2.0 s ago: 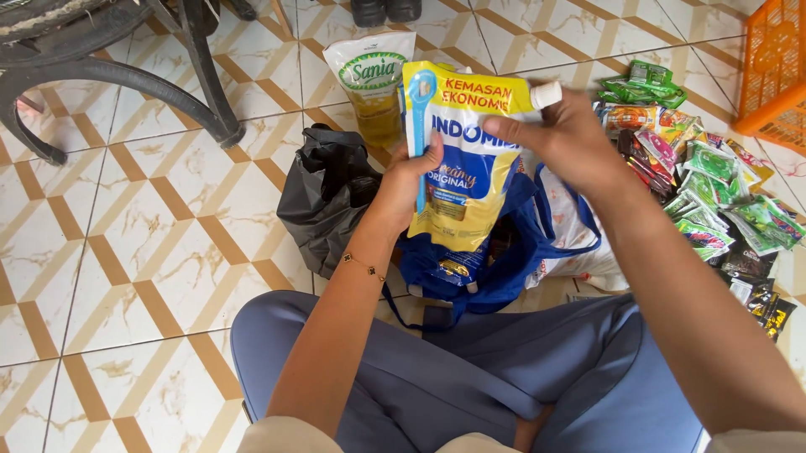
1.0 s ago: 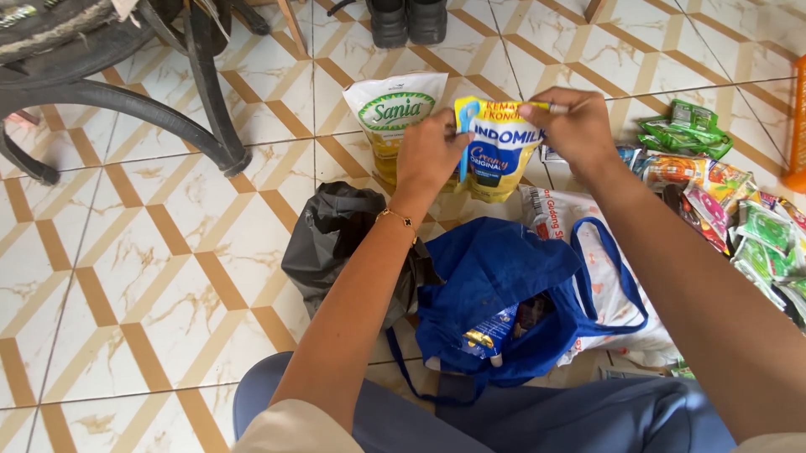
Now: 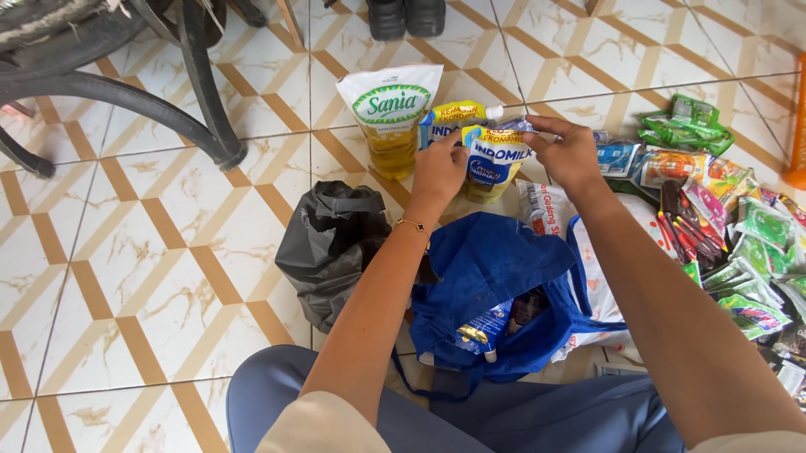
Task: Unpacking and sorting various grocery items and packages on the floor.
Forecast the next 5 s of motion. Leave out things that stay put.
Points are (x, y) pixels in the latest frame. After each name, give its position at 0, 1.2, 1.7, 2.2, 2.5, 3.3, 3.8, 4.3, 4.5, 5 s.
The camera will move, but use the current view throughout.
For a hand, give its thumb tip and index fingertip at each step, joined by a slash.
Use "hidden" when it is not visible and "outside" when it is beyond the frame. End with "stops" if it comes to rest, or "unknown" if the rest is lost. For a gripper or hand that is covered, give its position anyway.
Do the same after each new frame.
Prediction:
yellow Indomilk pouch: (484, 326) (461, 299) (462, 306) (459, 368) (479, 363) (533, 145) (481, 183) (447, 144) (436, 170) (436, 181)
blue fabric tote bag: (494, 297) (485, 287) (483, 287) (475, 339) (474, 353) (487, 346) stops
left hand: (465, 148)/(464, 132) (452, 296)/(436, 255) (452, 295)/(426, 270) (452, 356)/(418, 340) (468, 357)/(426, 360) (412, 179)/(483, 173) (425, 209)/(460, 198) (385, 185)/(398, 188) stops
right hand: (525, 137)/(527, 120) (468, 313)/(505, 284) (462, 357)/(504, 314) (472, 411)/(497, 362) (515, 399)/(520, 381) outside/(637, 8) (512, 103)/(522, 97) (461, 105)/(474, 94) (449, 134)/(459, 123) (453, 159)/(462, 144)

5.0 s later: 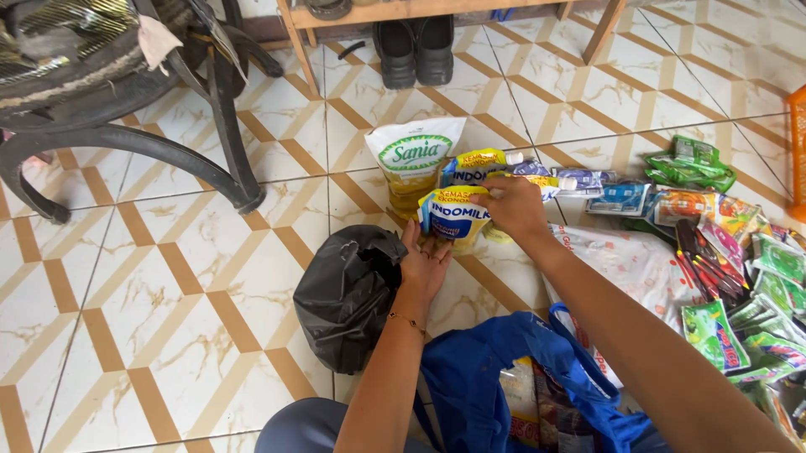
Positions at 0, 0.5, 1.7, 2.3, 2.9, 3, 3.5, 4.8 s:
dark red Sedaap pouch: (564, 415) (564, 415) (555, 374) (628, 305) (604, 238) (599, 236) (622, 256) (516, 226)
left hand: (411, 223)/(418, 223) (436, 238)/(438, 232) (540, 329)/(542, 313) (524, 283)/(560, 288) (532, 288)/(573, 272) (528, 286)/(586, 278) (551, 299)/(619, 318) (498, 248)/(480, 233)
right hand: (473, 199)/(481, 184) (545, 289)/(546, 283) (565, 384)/(573, 374) (735, 290)/(738, 285) (802, 117)/(630, 128) (765, 160)/(617, 149) (675, 219)/(633, 215) (537, 209)/(541, 206)

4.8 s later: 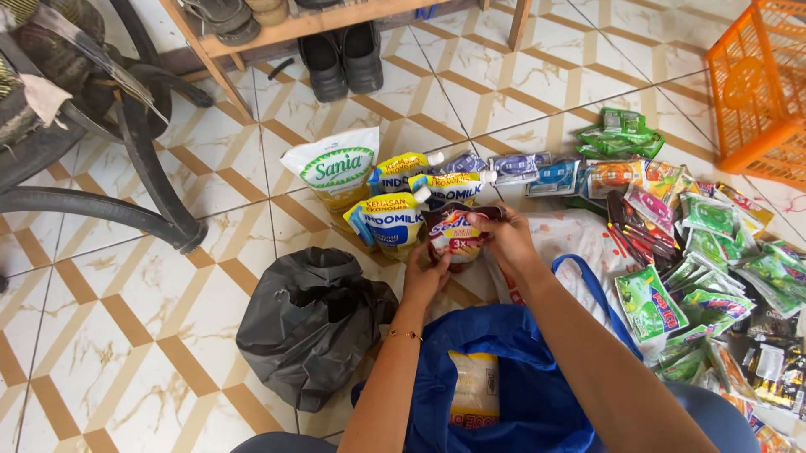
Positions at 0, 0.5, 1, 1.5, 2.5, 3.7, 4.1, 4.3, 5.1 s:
evaporated milk can: hidden hidden hidden hidden hidden (422, 422) (444, 327) (430, 283) (338, 249)
blue fabric tote bag: (491, 380) (491, 380) (465, 384) (440, 379) (448, 373) (472, 362) (472, 371) stops
black plastic bag: (312, 325) (312, 325) (312, 325) (312, 325) (312, 325) (312, 325) (312, 325) (312, 325) (222, 349)
left hand: (449, 257)/(431, 244) (468, 312)/(455, 291) (429, 396)/(421, 359) (396, 364)/(384, 363) (405, 371)/(396, 362) (390, 331)/(407, 318) (338, 338)/(359, 306) (336, 333)/(368, 297) (238, 324)/(241, 324)
right hand: (472, 217)/(476, 214) (505, 281)/(525, 269) (447, 393)/(451, 353) (425, 385)/(418, 370) (432, 368)/(438, 353) outside/(424, 412) (445, 349)/(402, 301) (461, 264)/(384, 262) (317, 285)/(319, 226)

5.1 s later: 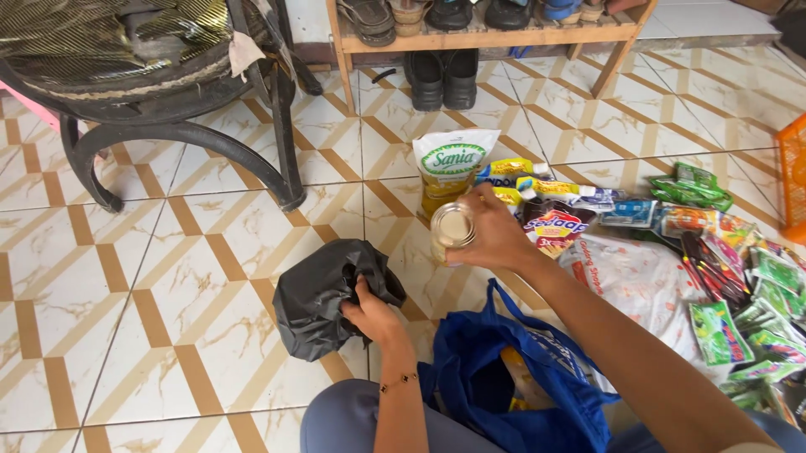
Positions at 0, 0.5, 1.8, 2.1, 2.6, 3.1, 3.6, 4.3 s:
evaporated milk can: (452, 232) (423, 232) (438, 231) stops
yellow Rose Brand packet: (523, 381) (523, 381) (544, 373) (543, 363) (639, 388) (686, 361) (503, 340) (520, 321)
blue fabric tote bag: (516, 377) (516, 377) (528, 384) (533, 384) (562, 436) (590, 432) stops
left hand: (357, 277)/(350, 281) (356, 278)/(355, 274) (542, 338)/(537, 330) (525, 335)/(534, 332) (551, 355)/(580, 384) (532, 362)/(507, 393) (461, 289)/(499, 274) (439, 281)/(464, 295)
right hand: (448, 254)/(458, 204) (430, 257)/(429, 210) (537, 374)/(558, 354) (533, 378)/(548, 357) (670, 394)/(676, 371) (802, 321)/(751, 285) (515, 260)/(523, 231) (568, 293)/(554, 292)

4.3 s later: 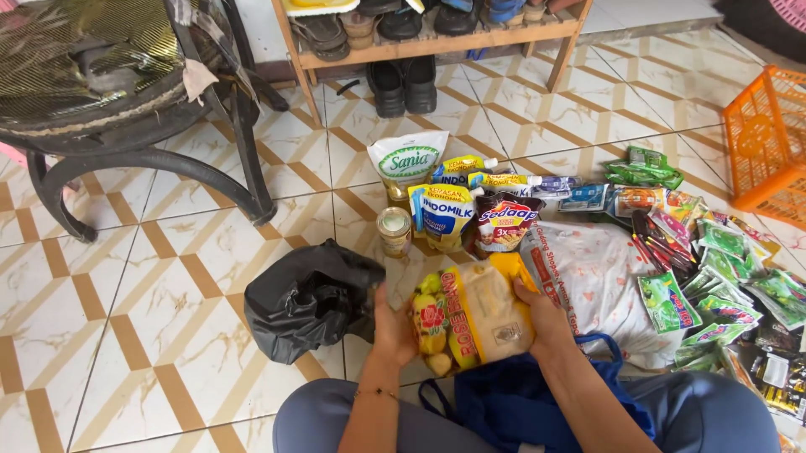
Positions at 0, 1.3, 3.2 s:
yellow Rose Brand packet: (471, 313) (467, 274) (484, 279)
left hand: (395, 284)/(423, 294) (468, 302)/(448, 272) (449, 312)/(436, 284)
right hand: (512, 282)/(501, 282) (478, 293)/(499, 267) (773, 248)/(801, 234)

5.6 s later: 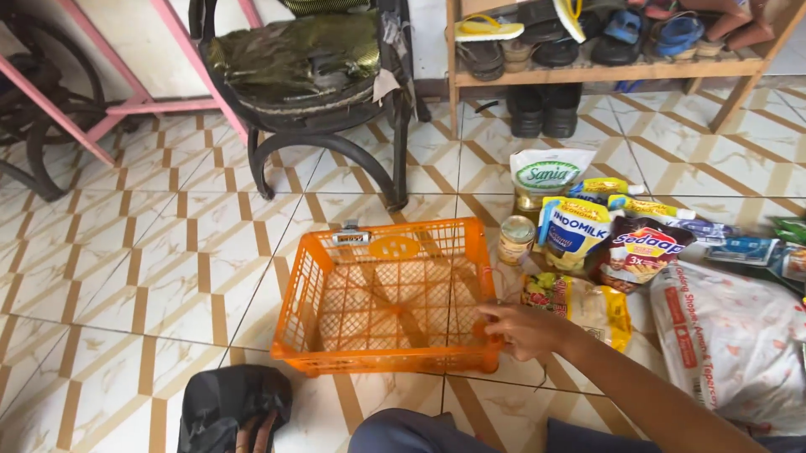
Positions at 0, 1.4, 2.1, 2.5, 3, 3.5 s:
black plastic bag: (236, 408) (625, 372) (682, 363) (613, 403) (655, 402) (640, 381)
orange plastic crate: (388, 299) (385, 277) stops
small black and white box: hidden hidden hidden hidden (637, 373) (665, 270)
left hand: (262, 437)/(273, 405) (644, 269)/(631, 290) (631, 341)/(638, 306) (638, 340)/(626, 304) (613, 375)/(596, 327) (577, 399)/(575, 350)
right hand: (503, 351)/(498, 341) (690, 358)/(684, 328) (673, 380)/(668, 369) (591, 402)/(591, 385) (639, 394)/(654, 353) (733, 250)/(687, 243)

